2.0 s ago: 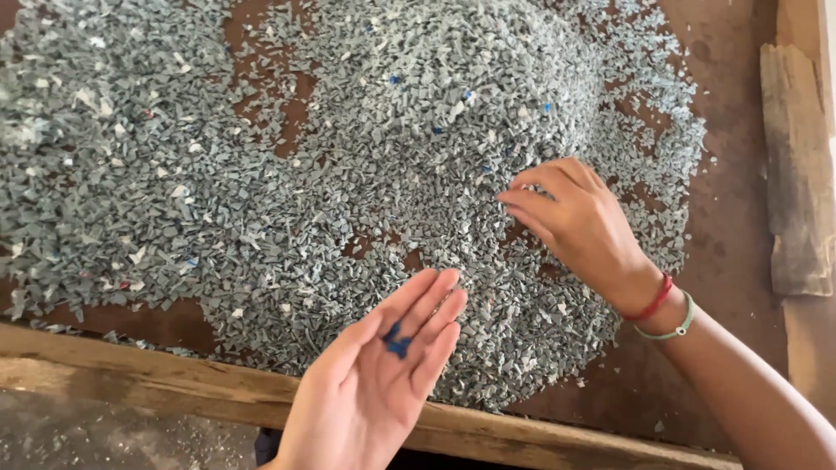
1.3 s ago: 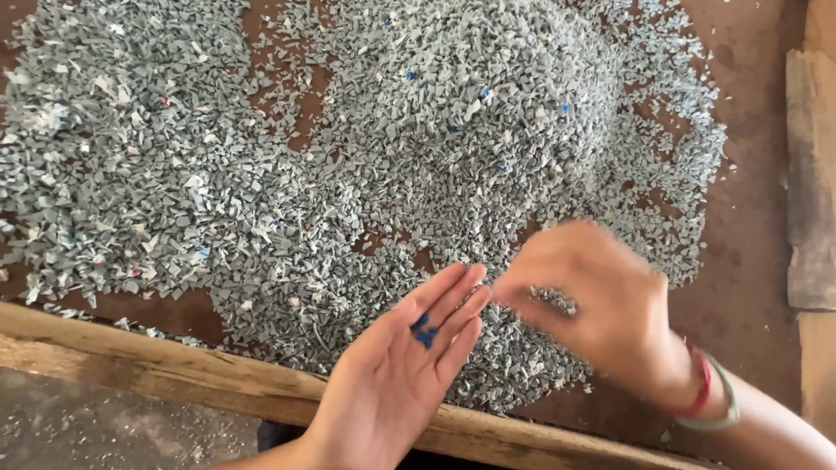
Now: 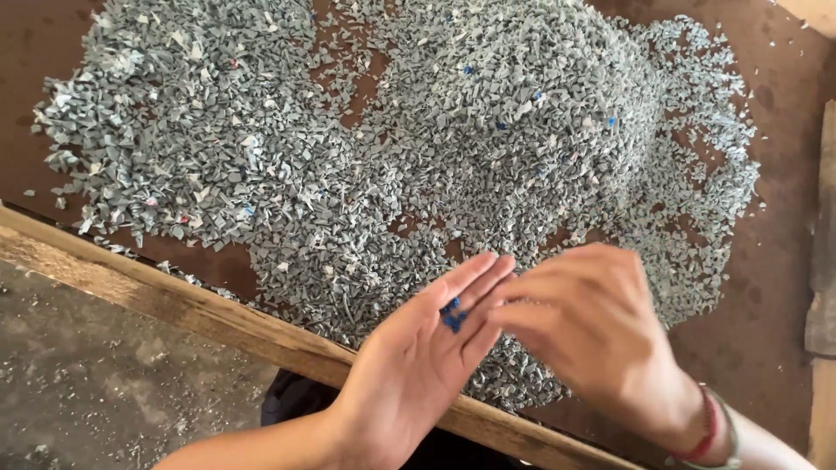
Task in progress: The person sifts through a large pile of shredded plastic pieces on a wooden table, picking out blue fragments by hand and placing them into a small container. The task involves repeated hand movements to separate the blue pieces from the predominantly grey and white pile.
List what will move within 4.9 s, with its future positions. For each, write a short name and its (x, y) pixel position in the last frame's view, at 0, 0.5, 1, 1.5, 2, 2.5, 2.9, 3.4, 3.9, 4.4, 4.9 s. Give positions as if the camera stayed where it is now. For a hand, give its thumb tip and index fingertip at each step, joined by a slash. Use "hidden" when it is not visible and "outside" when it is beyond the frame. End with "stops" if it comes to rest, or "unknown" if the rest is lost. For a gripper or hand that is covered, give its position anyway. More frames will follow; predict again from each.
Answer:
bunch of blue plastic fragments: (452, 316) (359, 262) (357, 231) (344, 228) (356, 231) (344, 233) (356, 229) (339, 233) (355, 230) (343, 231) (362, 238)
pile of grey shredded plastic: (438, 163) (440, 170) (443, 155) (438, 149) (442, 142) (437, 147) (438, 153) (430, 159) stops
left hand: (442, 287)/(492, 257) (342, 231)/(393, 176) (335, 199)/(384, 158) (319, 199)/(368, 158) (332, 201)/(382, 160) (322, 204)/(368, 159) (332, 200)/(382, 160) (311, 206)/(363, 158) (330, 202)/(381, 159) (319, 203)/(370, 160) (340, 207)/(389, 166)
right hand: (501, 321)/(494, 310) (502, 308)/(476, 225) (550, 400)/(511, 301) (500, 308)/(474, 236) (574, 372)/(523, 300) (460, 307)/(428, 223) (536, 368)/(498, 273) (488, 303)/(474, 211) (525, 284)/(504, 243) (483, 214)/(482, 200) (493, 201)/(504, 197)

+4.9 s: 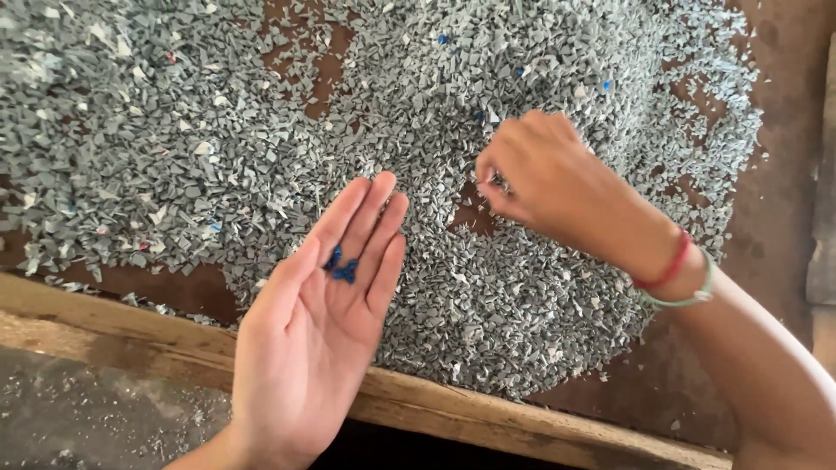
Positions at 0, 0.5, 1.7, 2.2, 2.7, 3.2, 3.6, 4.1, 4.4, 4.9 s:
bunch of blue plastic fragments: (341, 266) (429, 293) (398, 291) (404, 291) (407, 293) (414, 289) (425, 284) (406, 290) stops
left hand: (311, 236)/(363, 178) (423, 254)/(474, 220) (373, 262)/(429, 215) (376, 261)/(432, 216) (377, 265)/(432, 219) (387, 257)/(439, 215) (401, 253)/(448, 216) (380, 258)/(426, 217) (383, 256)/(431, 217) (377, 261)/(423, 218)
right hand: (484, 188)/(495, 183) (576, 298)/(552, 296) (632, 195)/(591, 187) (651, 210)/(586, 197) (748, 167)/(699, 163) (597, 286)/(569, 215) (657, 270)/(639, 228) (621, 254)/(596, 198) (637, 293)/(610, 227) (613, 232)/(615, 171)

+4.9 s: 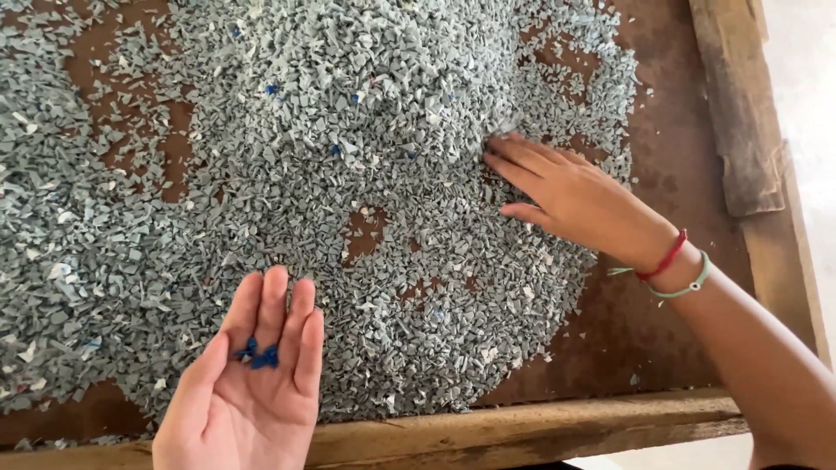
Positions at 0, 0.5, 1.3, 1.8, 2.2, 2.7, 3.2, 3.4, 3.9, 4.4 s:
bunch of blue plastic fragments: (259, 355) (254, 354) (252, 352) (251, 355) (254, 354) (254, 358) (292, 361) (341, 354) (282, 358) (279, 351)
left hand: (218, 339)/(260, 279) (211, 338)/(250, 282) (207, 341)/(248, 282) (207, 344)/(248, 285) (211, 342)/(249, 287) (210, 344)/(249, 286) (276, 332)/(321, 278) (316, 328)/(370, 285) (250, 328)/(310, 277) (247, 321)/(303, 268)
right hand: (502, 215)/(487, 156) (555, 186)/(533, 142) (525, 279)/(492, 210) (539, 188)/(524, 167) (521, 169)/(521, 158) (521, 176)/(530, 161) (408, 300)/(418, 309) (321, 353)/(346, 349) (441, 155)/(434, 144) (411, 163)/(412, 143)

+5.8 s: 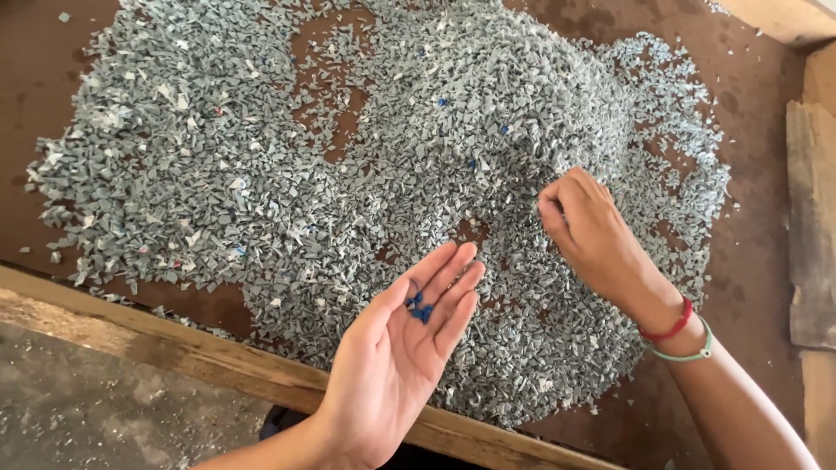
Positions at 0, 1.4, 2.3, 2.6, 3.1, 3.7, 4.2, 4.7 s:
bunch of blue plastic fragments: (418, 308) (428, 314) (407, 322) (408, 323) (406, 326) (428, 327) (218, 271) (233, 267)
dark blue plastic fragment: (470, 162) (470, 162) (470, 162) (475, 182) (530, 169) (439, 334) hidden hidden
left hand: (404, 276)/(453, 245) (414, 287)/(467, 254) (391, 285)/(441, 253) (393, 288)/(443, 255) (388, 291)/(439, 256) (416, 296)/(462, 268) (180, 243)/(215, 180) (200, 242)/(237, 187)
right hand: (544, 200)/(550, 223) (486, 313)/(481, 343) (477, 194)/(486, 170) (478, 189)/(481, 175) (534, 172)/(539, 190) (445, 351)/(446, 332) (398, 297)/(382, 213) (482, 408)/(454, 300)

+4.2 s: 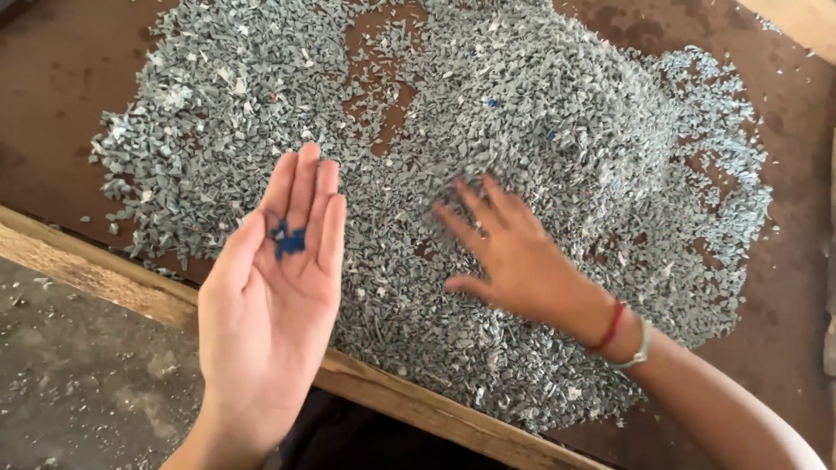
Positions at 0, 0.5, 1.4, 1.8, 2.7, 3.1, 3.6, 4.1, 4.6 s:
bunch of blue plastic fragments: (287, 240) (299, 238) (284, 242) (288, 237) (250, 225) (70, 122) (42, 125) (48, 134) outside
left hand: (257, 211)/(291, 153) (272, 212)/(307, 162) (253, 216)/(295, 161) (256, 209)/(296, 156) (217, 192)/(267, 141) (45, 85)/(121, 45) (25, 79)/(119, 66) (28, 87)/(130, 79) outside
right hand: (443, 283)/(429, 201) (510, 402)/(493, 292) (368, 303)/(347, 208) (490, 409)/(465, 298) (430, 226)/(423, 205) (389, 184)/(392, 163) (408, 182)/(405, 170) (429, 158)/(439, 179) (477, 169)/(495, 183)

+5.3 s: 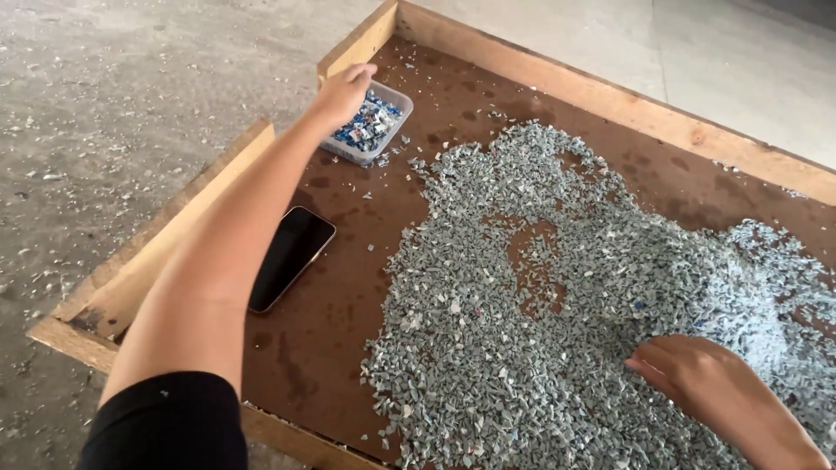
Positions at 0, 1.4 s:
pile of grey shredded plastic: (581, 313) (576, 331)
left hand: (373, 71)/(376, 66) (412, 341)/(468, 353)
right hand: (631, 372)/(631, 365) (580, 432)/(549, 373)

